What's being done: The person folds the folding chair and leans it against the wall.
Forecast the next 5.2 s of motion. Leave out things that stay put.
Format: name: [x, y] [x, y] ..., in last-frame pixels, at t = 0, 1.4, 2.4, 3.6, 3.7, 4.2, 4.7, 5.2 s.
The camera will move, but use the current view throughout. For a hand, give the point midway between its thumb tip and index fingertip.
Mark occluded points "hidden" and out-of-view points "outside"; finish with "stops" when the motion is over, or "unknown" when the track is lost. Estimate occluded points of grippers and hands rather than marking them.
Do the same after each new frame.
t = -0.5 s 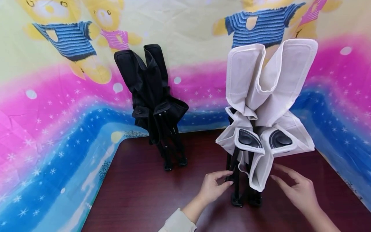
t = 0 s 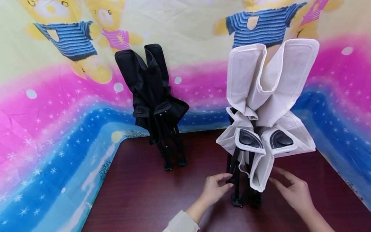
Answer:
white folding chair: [263, 121] [263, 121] [262, 121] [252, 114] [250, 113] [246, 108] [242, 104] [238, 101]
left hand: [234, 180] [239, 179] [242, 178] [235, 168] [234, 167] [231, 161] [227, 155] [225, 150]
right hand: [275, 176] [271, 178] [271, 179] [259, 167] [258, 166] [254, 160] [249, 155] [246, 151]

